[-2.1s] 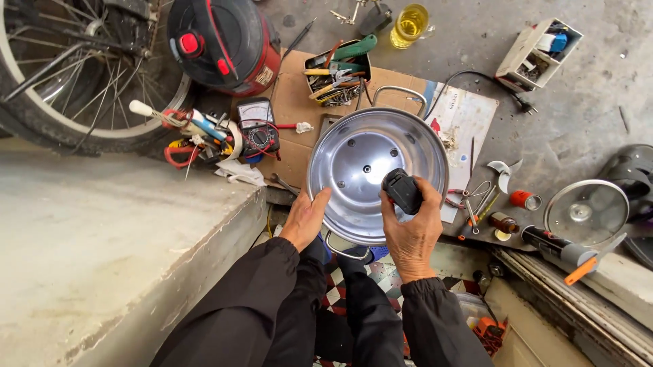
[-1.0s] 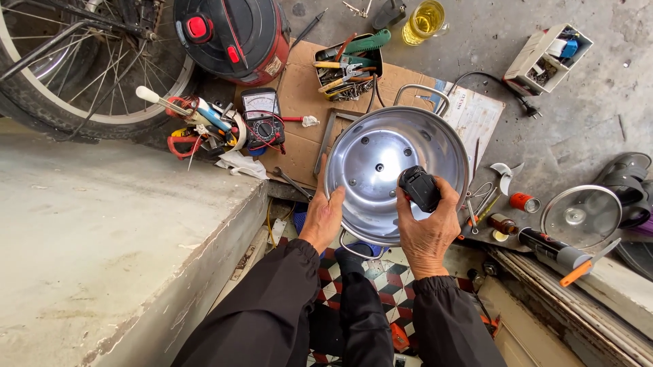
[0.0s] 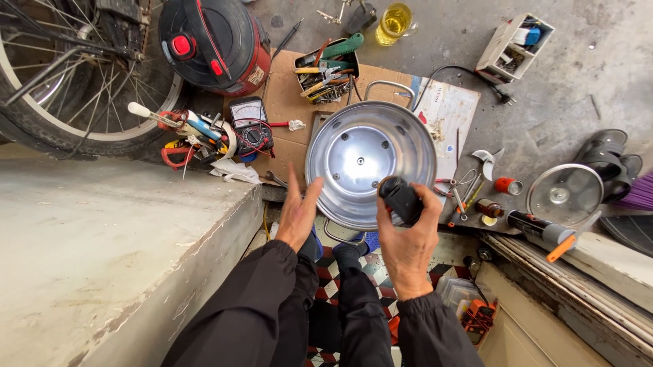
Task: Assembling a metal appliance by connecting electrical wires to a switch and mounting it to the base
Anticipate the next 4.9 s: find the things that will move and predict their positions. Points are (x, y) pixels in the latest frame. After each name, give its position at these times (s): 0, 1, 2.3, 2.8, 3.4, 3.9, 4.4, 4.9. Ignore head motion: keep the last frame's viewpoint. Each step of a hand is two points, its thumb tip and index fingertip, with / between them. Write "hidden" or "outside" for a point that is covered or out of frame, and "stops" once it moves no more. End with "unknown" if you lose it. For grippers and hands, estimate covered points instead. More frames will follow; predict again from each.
black headlamp with gold rim: (400, 200) (432, 225) (390, 173) (390, 174) (390, 175) (390, 173) (389, 172) (395, 177)
left hand: (317, 178)/(290, 163) (327, 197)/(314, 177) (313, 151)/(307, 129) (313, 151)/(309, 129) (313, 151)/(309, 128) (313, 151)/(307, 128) (313, 151)/(306, 129) (316, 151)/(299, 126)
right hand: (380, 198)/(417, 184) (410, 234)/(453, 216) (375, 175)/(401, 159) (375, 176)/(400, 160) (375, 176)/(401, 160) (374, 174)/(399, 159) (374, 173)/(400, 158) (377, 178)/(405, 158)

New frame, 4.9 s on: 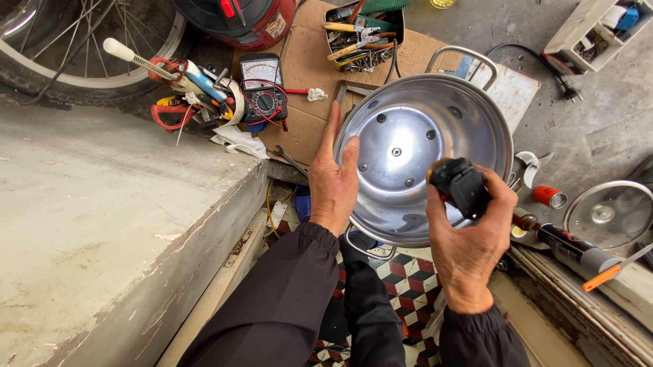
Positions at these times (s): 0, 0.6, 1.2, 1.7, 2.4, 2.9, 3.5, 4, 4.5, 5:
black headlamp with gold rim: (459, 187) (462, 181) (557, 261) (608, 274) (576, 247) (516, 182) (528, 147) outside outside (624, 200)
metal wire pick with loop handle: (502, 188) (502, 188) (502, 188) (502, 188) (502, 188) (502, 188) (502, 188) (502, 188) (502, 188) (499, 203)
left hand: (354, 137)/(335, 100) (300, 206)/(268, 179) (367, 227)/(371, 188) (394, 174)/(415, 128) (387, 204)/(406, 160) (388, 196)/(412, 152) (394, 170)/(419, 122) (522, 312)/(544, 291) (490, 222)/(487, 220) (479, 209)/(477, 205)
right hand: (430, 184)/(481, 164) (431, 187)/(487, 159) (510, 262)/(604, 246) (552, 269)/outside (520, 256)/(627, 224) (479, 205)/(545, 149) (493, 169)/(557, 111) outside outside (616, 202)/(624, 192)

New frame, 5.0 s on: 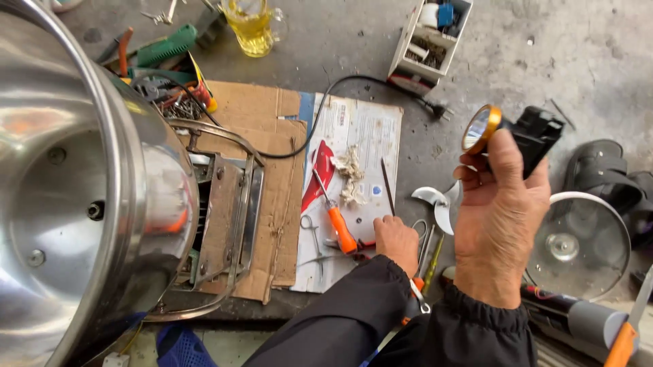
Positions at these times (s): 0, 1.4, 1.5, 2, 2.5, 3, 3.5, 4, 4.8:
black headlamp with gold rim: (512, 138) outside outside outside outside outside (94, 150) (46, 148) (14, 140)
metal wire pick with loop handle: (419, 231) hidden hidden hidden outside outside hidden outside outside

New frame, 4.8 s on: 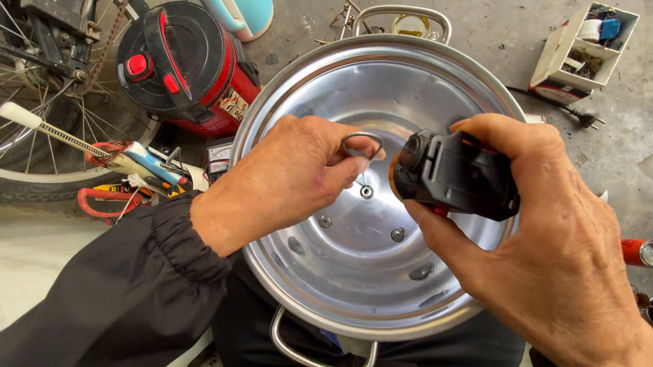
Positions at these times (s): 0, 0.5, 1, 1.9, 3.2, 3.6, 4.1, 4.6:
black headlamp with gold rim: (454, 173) (451, 174) (454, 174) (458, 181) (456, 182) (460, 181) (463, 183) (466, 181)
metal wire pick with loop handle: (362, 152) (364, 156) (362, 144) (361, 140) (365, 170) (365, 157) (382, 186) (384, 193)
left hand: (355, 166)/(372, 164) (367, 179)/(369, 177) (372, 166)/(364, 173) (374, 164)/(372, 173) (369, 184)/(373, 187) (363, 174)/(349, 182) (369, 203)/(380, 198) (363, 204)/(384, 200)
right hand: (427, 218)/(479, 120) (426, 210)/(469, 127) (429, 213)/(473, 129) (429, 218)/(480, 131) (424, 218)/(479, 129) (432, 224)/(484, 131) (430, 222)/(490, 134) (432, 220)/(490, 130)

